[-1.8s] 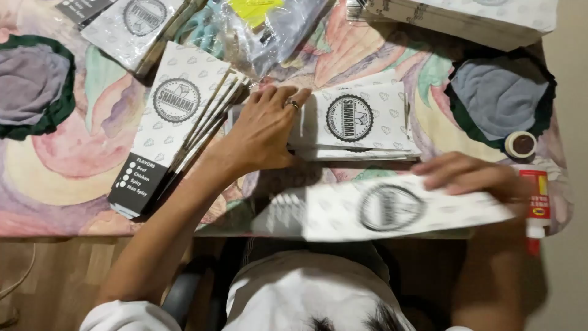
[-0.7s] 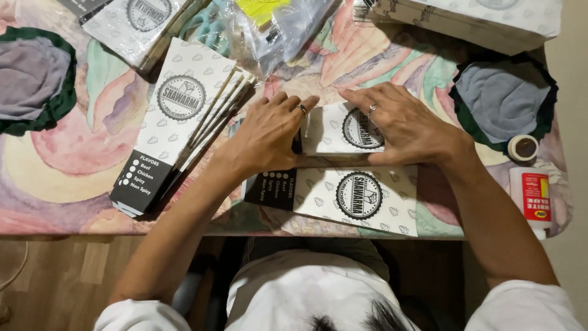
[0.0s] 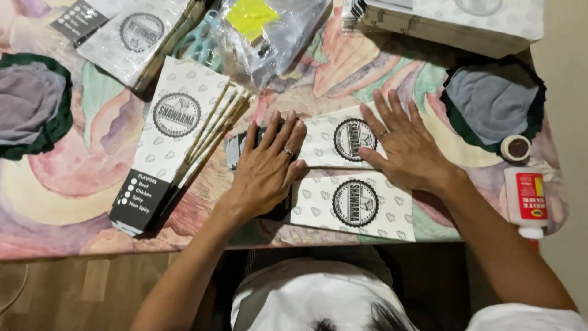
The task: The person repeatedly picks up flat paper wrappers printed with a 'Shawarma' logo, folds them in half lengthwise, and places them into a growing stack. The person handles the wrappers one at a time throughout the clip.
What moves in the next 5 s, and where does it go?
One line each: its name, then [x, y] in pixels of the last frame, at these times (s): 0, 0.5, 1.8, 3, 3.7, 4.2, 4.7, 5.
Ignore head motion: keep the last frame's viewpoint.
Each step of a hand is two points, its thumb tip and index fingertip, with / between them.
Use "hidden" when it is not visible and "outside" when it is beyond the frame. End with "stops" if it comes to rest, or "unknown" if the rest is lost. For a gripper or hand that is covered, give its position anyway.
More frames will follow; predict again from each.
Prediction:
bunch of folded Shawarma wrappers: [338, 202] [334, 203] [380, 277] [351, 260] [345, 249] [330, 212] [316, 230] [316, 230]
white Shawarma paper wrapper: hidden hidden [350, 175] [323, 144] [326, 127] [322, 130] [321, 138] [327, 128]
left hand: [304, 161]/[304, 124] [308, 224]/[292, 211] [307, 124]/[307, 138] [321, 163]/[294, 152] [329, 146]/[318, 128] [294, 157]/[300, 134] [297, 152]/[292, 146] [289, 141]/[286, 138]
right hand: [358, 153]/[360, 107] [355, 233]/[352, 203] [416, 302]/[410, 291] [381, 254]/[370, 252] [374, 239]/[365, 235] [341, 208]/[333, 214] [349, 165]/[350, 149] [316, 192]/[309, 163]

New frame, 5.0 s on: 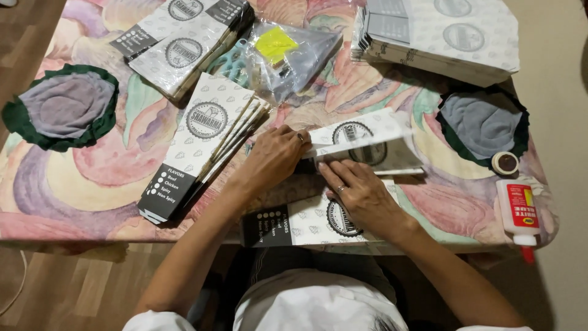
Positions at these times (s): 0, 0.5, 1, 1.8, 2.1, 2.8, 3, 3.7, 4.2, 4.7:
bunch of folded Shawarma wrappers: [317, 219] [317, 219] [317, 219] [317, 219] [317, 219] [341, 206] [349, 207] [364, 229] [426, 291] [381, 216]
white Shawarma paper wrapper: hidden hidden hidden hidden hidden hidden hidden [339, 182] [346, 136] [331, 135]
left hand: [301, 149]/[298, 147] [303, 145]/[301, 145] [322, 174]/[321, 134] [306, 166]/[327, 117] [324, 194]/[319, 186] [321, 222]/[319, 221] [320, 217]/[316, 213] [309, 181]/[302, 182] [334, 116]/[326, 134] [352, 206]/[349, 203]
right hand: [325, 193]/[319, 167] [318, 194]/[318, 170] [337, 198]/[336, 163] [412, 167]/[380, 119] [381, 215]/[374, 188] [388, 215]/[393, 181] [405, 207]/[413, 161] [447, 243]/[421, 225] [534, 267]/[524, 241] [437, 205]/[443, 188]

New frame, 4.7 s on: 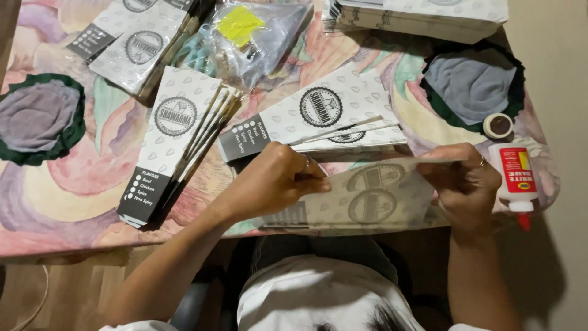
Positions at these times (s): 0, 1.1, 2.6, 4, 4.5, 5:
bunch of folded Shawarma wrappers: [358, 198] [430, 263] [420, 195] [296, 103] [314, 117] [314, 117]
bunch of folded Shawarma wrappers: [165, 142] [165, 142] [165, 142] [171, 133] [176, 140] [296, 134]
left hand: [331, 189]/[329, 186] [315, 126]/[294, 132] [291, 80]/[285, 84] [189, 169]/[148, 143] [160, 163]/[139, 143] [247, 176]/[240, 170]
right hand: [427, 177]/[430, 159] [511, 228]/[469, 207] [469, 186]/[521, 190] [323, 132]/[306, 91] [326, 151]/[310, 119] [380, 103]/[396, 14]

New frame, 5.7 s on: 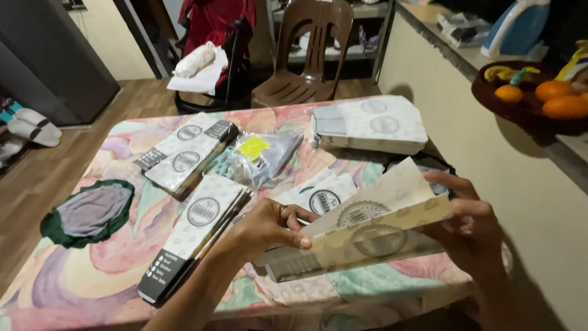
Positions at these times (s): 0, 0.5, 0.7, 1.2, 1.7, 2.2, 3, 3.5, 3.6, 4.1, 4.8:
bunch of folded Shawarma wrappers: [358, 244] [471, 330] [430, 323] [344, 271] [334, 262] [340, 259] [354, 280] [341, 265] [342, 266] [375, 302] [345, 269]
white Shawarma paper wrapper: hidden [329, 195] [314, 206] [301, 201] [301, 201] [301, 201] hidden hidden hidden hidden hidden
white Shawarma paper wrapper: hidden hidden hidden hidden hidden hidden hidden hidden hidden [306, 200] [295, 204]
left hand: [309, 247]/[303, 239] [295, 181]/[284, 178] [293, 191]/[297, 191] [320, 260]/[320, 262] [316, 265]/[309, 262] [312, 258]/[303, 254] [303, 229]/[286, 226] [321, 262]/[315, 260] [322, 267]/[313, 266] [285, 174]/[282, 179] [322, 259]/[321, 259]
right hand: [420, 226]/[442, 212] [560, 301]/[517, 292] [527, 315]/[494, 284] [399, 258]/[396, 243] [391, 263]/[410, 233] [402, 272]/[415, 260] [401, 257]/[402, 249] [395, 257]/[417, 227] [400, 266]/[420, 238] [443, 287]/[424, 269] [393, 259]/[397, 242]

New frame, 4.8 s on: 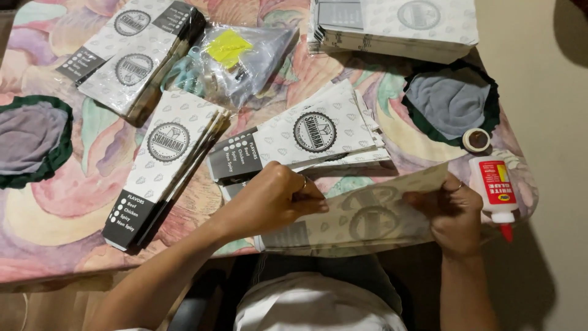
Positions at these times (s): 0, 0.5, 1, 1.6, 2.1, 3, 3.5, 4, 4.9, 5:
bunch of folded Shawarma wrappers: [354, 219] [355, 218] [385, 253] [361, 218] [357, 219] [371, 238] [320, 242] [348, 259] [365, 257] [361, 257]
white Shawarma paper wrapper: hidden hidden [309, 140] [299, 147] [299, 147] hidden hidden hidden hidden hidden
white Shawarma paper wrapper: hidden hidden hidden hidden hidden [300, 118] [306, 136] stops
left hand: [327, 209]/[325, 206] [331, 226]/[318, 215] [281, 114]/[286, 122] [332, 221]/[327, 218] [329, 226]/[321, 220] [267, 90]/[264, 86] [280, 147]/[266, 99] [291, 175]/[276, 148] [301, 171]/[299, 136] [301, 166]/[297, 139]
right hand: [405, 199]/[414, 180] [414, 216]/[433, 177] [484, 237]/[450, 216] [406, 200]/[414, 185] [417, 206]/[441, 181] [497, 234]/[432, 201] [355, 206]/[349, 189] [372, 219]/[372, 203] [428, 213]/[424, 207] [426, 212]/[415, 210]

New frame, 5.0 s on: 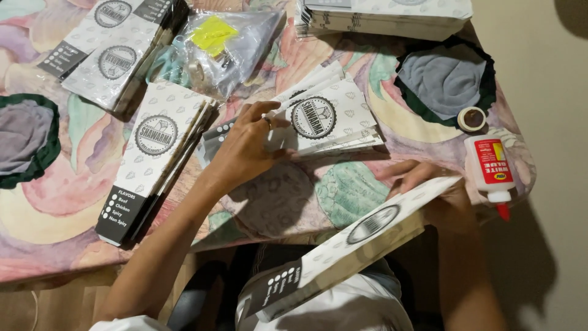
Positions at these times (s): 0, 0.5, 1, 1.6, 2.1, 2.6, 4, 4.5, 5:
bunch of folded Shawarma wrappers: [354, 244] [324, 238] [310, 229] [340, 212] [336, 204] [341, 211] [341, 208] [349, 205] [366, 215]
white Shawarma paper wrapper: hidden hidden hidden hidden hidden [350, 179] [287, 126] [287, 126] hidden
white Shawarma paper wrapper: hidden hidden hidden hidden hidden hidden hidden [354, 178] [330, 124]
left hand: [292, 155]/[286, 127] [283, 140]/[284, 135] [283, 154]/[278, 150] [318, 202]/[307, 193] [313, 215]/[295, 205] [315, 222]/[283, 212] [312, 206]/[308, 198] [317, 218]/[288, 203] [291, 120]/[284, 120]
right hand: [417, 196]/[407, 194] [335, 195]/[334, 188] [337, 188]/[321, 154] [386, 178]/[390, 157] [394, 188]/[423, 154] [412, 200]/[442, 167] [397, 191]/[419, 157] [421, 201]/[460, 178] [483, 225]/[490, 191]

